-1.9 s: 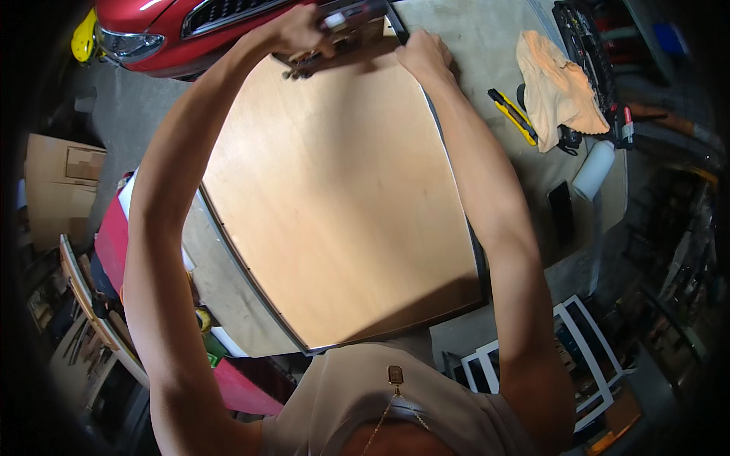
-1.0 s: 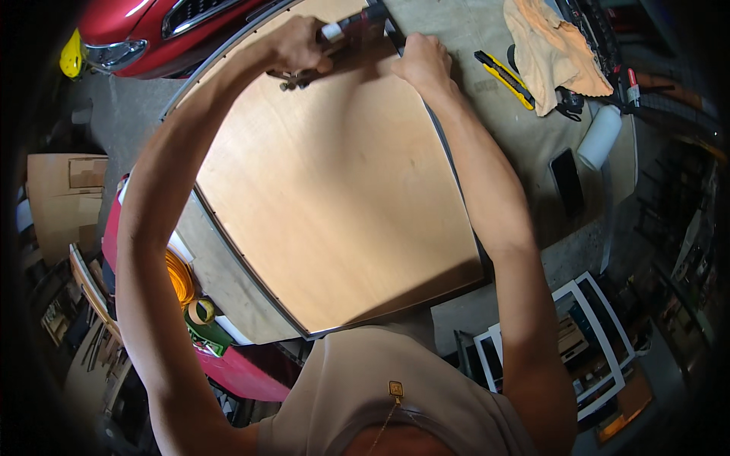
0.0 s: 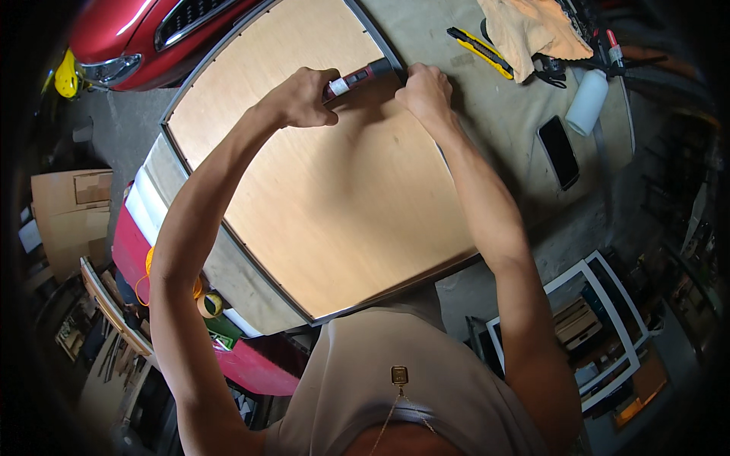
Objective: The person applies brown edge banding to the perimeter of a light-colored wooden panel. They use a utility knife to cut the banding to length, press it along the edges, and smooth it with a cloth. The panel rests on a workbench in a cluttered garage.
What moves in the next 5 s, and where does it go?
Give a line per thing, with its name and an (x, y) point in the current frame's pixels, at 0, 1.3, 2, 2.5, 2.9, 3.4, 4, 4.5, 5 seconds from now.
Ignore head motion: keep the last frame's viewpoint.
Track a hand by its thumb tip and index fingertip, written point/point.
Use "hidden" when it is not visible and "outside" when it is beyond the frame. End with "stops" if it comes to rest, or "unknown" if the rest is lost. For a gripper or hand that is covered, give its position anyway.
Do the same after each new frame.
maroon metal staple gun: (354, 82) (394, 134) (417, 212) (429, 201) (446, 263) (458, 259) (403, 198) (473, 218) (473, 222)
left hand: (328, 115)/(331, 91) (374, 158)/(370, 142) (393, 238)/(397, 213) (410, 228)/(404, 210) (424, 289)/(429, 262) (435, 280)/(430, 261) (449, 258)/(447, 261) (464, 234)/(475, 232) (459, 238)/(468, 237)
right hand: (406, 90)/(409, 82) (425, 135)/(426, 126) (450, 196)/(455, 184) (448, 187)/(452, 177) (468, 245)/(474, 227) (474, 240)/(481, 225) (407, 217)/(410, 201) (473, 199)/(461, 208) (470, 202)/(460, 207)

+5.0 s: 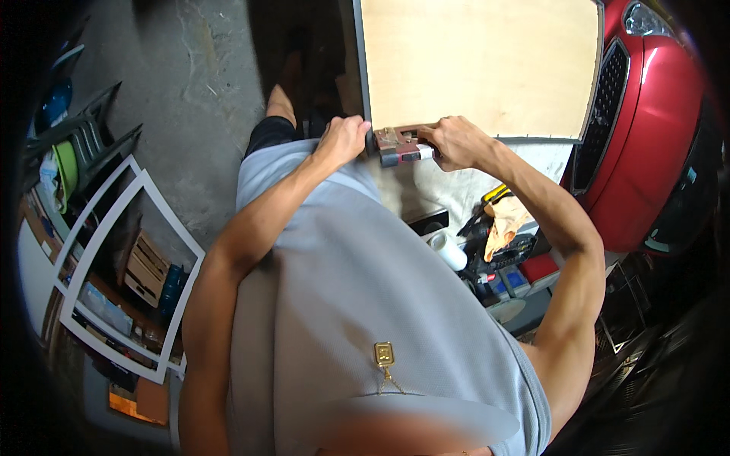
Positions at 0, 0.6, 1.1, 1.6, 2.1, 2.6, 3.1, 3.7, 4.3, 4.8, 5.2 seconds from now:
maroon metal staple gun: (405, 145) (404, 108) (409, 66) (420, 42) (406, 21) outside outside outside outside stops
left hand: (368, 121)/(358, 130) (367, 102)/(359, 104) (369, 69)/(361, 65) (370, 63)/(362, 60) (368, 38)/(357, 42) outside/(357, 1) outside outside outside outside (576, 15)/(590, 13)
right hand: (440, 150)/(426, 137) (445, 112)/(421, 96) (454, 73)/(420, 57) (463, 48)/(441, 39) (457, 25)/(436, 19) outside outside outside (421, 31)/(448, 38) (486, 126)/(504, 139) (559, 121)/(571, 131)

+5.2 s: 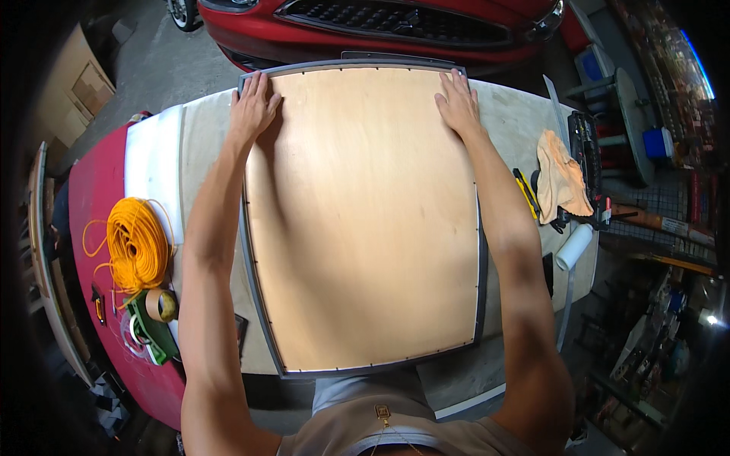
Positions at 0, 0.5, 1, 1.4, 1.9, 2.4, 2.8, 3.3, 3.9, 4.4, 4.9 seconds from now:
roll of brown tape: (161, 304) (161, 304) (161, 304) (161, 304) (161, 304) (161, 304) (161, 304) (214, 324) outside outside (521, 454)
left hand: (278, 95)/(263, 74) (279, 98)/(273, 76) (253, 79)/(249, 69) (245, 225)/(224, 220) (239, 240)/(227, 241) (254, 254)/(248, 248) (221, 268)/(199, 269) (209, 327)/(219, 321) outside outside outside/(520, 455)
right hand: (437, 97)/(444, 75) (436, 91)/(443, 74) (475, 154)/(485, 144) (468, 305)/(475, 299) (463, 299)/(469, 295) (473, 282)/(479, 288) (481, 271)/(487, 275) (390, 326)/(398, 304) outside/(475, 454) outside/(508, 455) (543, 423)/(526, 435)

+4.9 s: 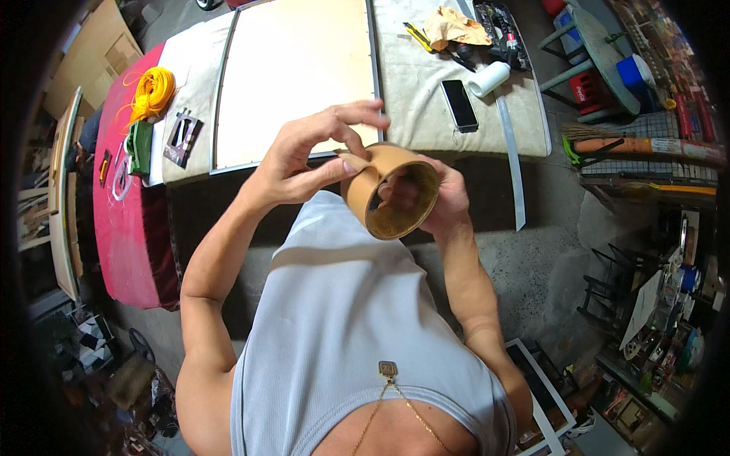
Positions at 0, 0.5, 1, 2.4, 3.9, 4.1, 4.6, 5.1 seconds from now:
roll of brown tape: (391, 192) (364, 138) (359, 18) (364, 2) outside outside stops
left hand: (349, 169)/(358, 142) (339, 88)/(334, 85) (353, 3)/(350, 5) outside stops
right hand: (428, 152)/(390, 153) (354, 146)/(369, 147) (356, 20)/(359, 22) outside/(364, 4) outside/(368, 7) outside/(367, 5) outside/(361, 3) outside/(361, 3)

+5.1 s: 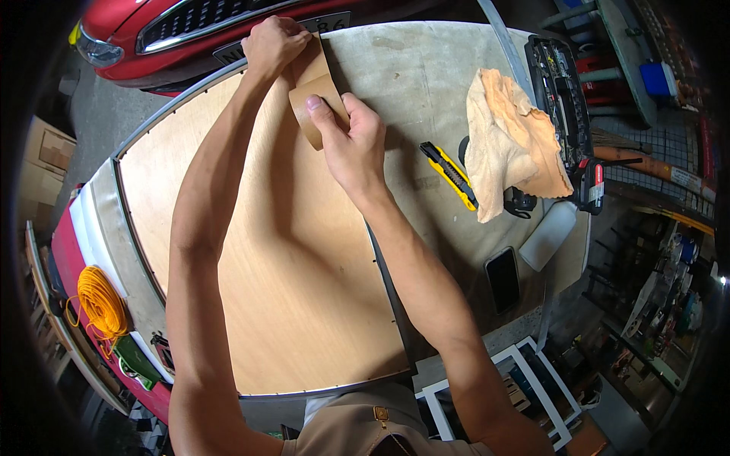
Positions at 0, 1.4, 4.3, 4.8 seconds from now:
roll of brown tape: (318, 111) (325, 116) (410, 382) (407, 377)
left hand: (307, 34)/(298, 29) (334, 13)/(320, 22) unknown
right hand: (309, 100)/(324, 126) (316, 111)/(328, 132) (390, 393)/(389, 387) (389, 384)/(389, 378)

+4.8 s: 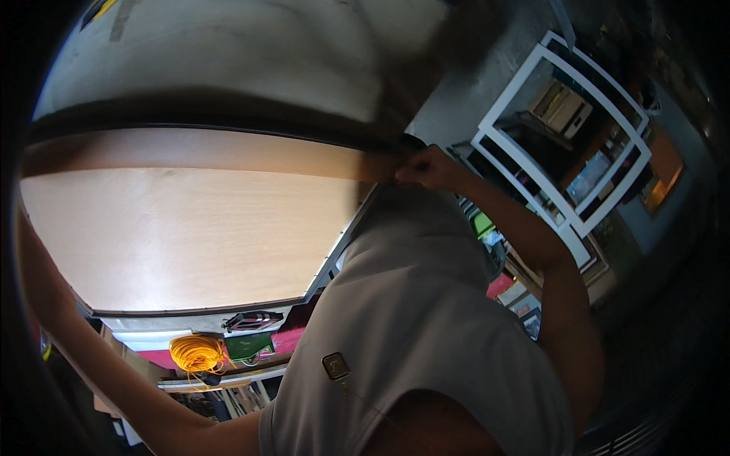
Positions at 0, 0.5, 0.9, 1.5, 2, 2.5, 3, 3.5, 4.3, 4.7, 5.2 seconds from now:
roll of brown tape: (408, 166) (399, 155) (381, 152) (407, 165) (390, 154) (404, 155) (406, 161) (404, 160) (414, 168) (421, 182) (309, 303)
yellow and black utility knife: hidden hidden hidden hidden (349, 180) (418, 181) (414, 180) (418, 182) (403, 195) (413, 184) (98, 186)
right hand: (400, 185)/(398, 175) (397, 156)/(394, 132) (393, 154)/(392, 153) unknown

